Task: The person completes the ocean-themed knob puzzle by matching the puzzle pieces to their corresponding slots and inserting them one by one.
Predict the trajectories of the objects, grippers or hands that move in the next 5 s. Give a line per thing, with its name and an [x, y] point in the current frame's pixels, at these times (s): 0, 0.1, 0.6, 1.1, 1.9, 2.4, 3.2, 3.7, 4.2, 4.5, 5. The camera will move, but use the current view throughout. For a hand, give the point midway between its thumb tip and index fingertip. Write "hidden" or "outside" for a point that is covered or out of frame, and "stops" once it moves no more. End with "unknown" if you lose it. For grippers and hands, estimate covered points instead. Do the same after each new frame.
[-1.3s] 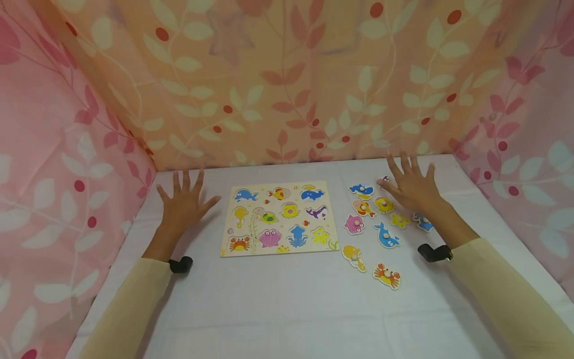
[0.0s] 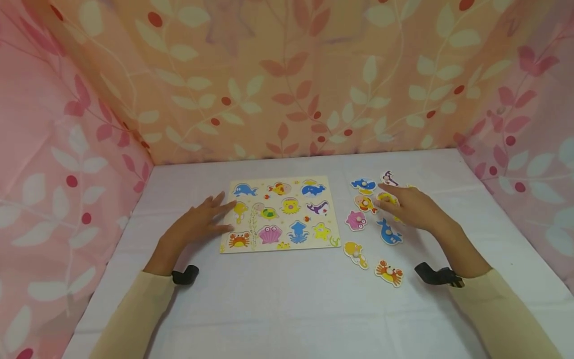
red and yellow fish puzzle piece: [365, 203] [365, 203] [365, 203] [363, 202] [364, 203] [363, 203] [366, 204] [355, 202] [341, 197] [330, 195] [314, 193]
right hand: [377, 196] [376, 198] [369, 203] [366, 205] [364, 206] [364, 207] [367, 205] [358, 205] [343, 199] [332, 196] [315, 194]

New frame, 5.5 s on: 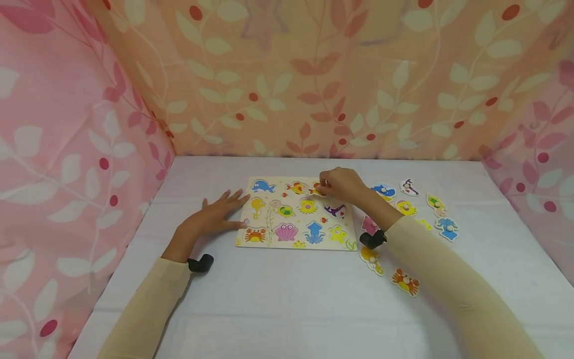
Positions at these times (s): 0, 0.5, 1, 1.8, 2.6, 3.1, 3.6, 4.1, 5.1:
red and yellow fish puzzle piece: [317, 190] [303, 189] [297, 188] stops
right hand: [319, 191] [306, 190] [299, 189] [296, 188] [305, 187] [323, 190] [344, 199] [365, 211] [376, 225]

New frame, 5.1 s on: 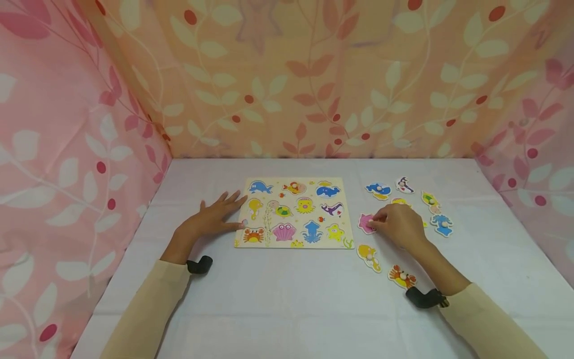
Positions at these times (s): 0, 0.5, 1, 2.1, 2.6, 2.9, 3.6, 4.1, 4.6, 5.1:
pink shell puzzle piece: [369, 223] [369, 223] [368, 219] [341, 216] [327, 223] [317, 224] [293, 230] [285, 232] stops
right hand: [372, 223] [372, 223] [371, 219] [341, 217] [326, 222] [315, 224] [290, 231] [282, 233] [279, 233] [278, 232]

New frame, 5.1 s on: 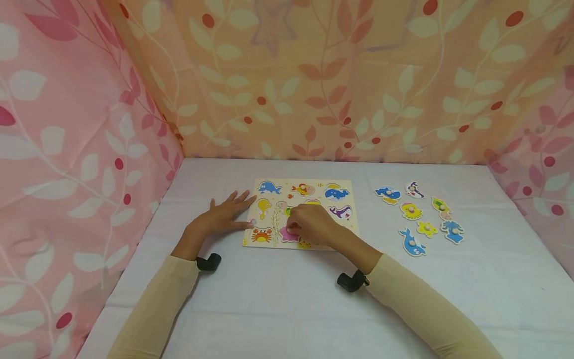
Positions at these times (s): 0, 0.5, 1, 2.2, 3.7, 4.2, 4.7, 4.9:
right hand: [286, 232] [286, 233] [286, 233] [327, 235] [379, 251] [396, 268] [407, 285] [408, 287]

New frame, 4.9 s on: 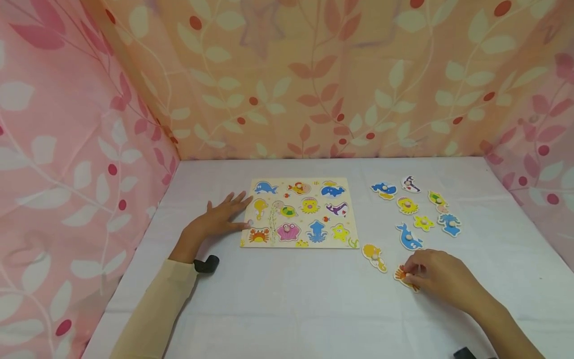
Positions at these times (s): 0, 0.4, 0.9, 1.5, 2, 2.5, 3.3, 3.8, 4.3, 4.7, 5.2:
red and orange crab puzzle piece: [408, 278] [408, 278] [405, 270] [382, 258] [359, 250] [337, 244] [302, 244] [284, 241] [271, 238] [263, 236] [259, 236]
right hand: [405, 282] [408, 283] [406, 274] [382, 261] [360, 254] [336, 249] [299, 248] [280, 243] [267, 238] [260, 235] [255, 237]

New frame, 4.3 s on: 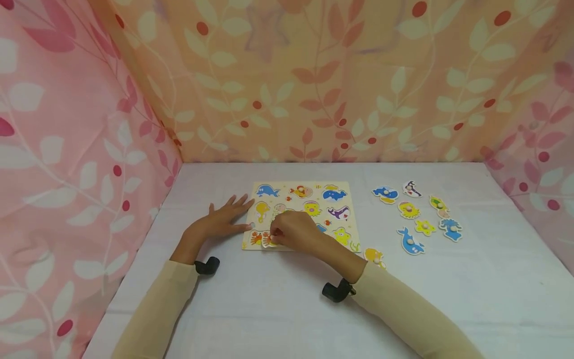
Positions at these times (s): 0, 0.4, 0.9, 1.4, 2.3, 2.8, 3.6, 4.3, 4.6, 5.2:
red and orange crab puzzle piece: [273, 240] [265, 238] [261, 238] stops
right hand: [269, 240] [262, 237] [257, 239] [255, 238] [269, 239] [303, 239] [357, 238] [375, 254] [375, 263] [375, 264]

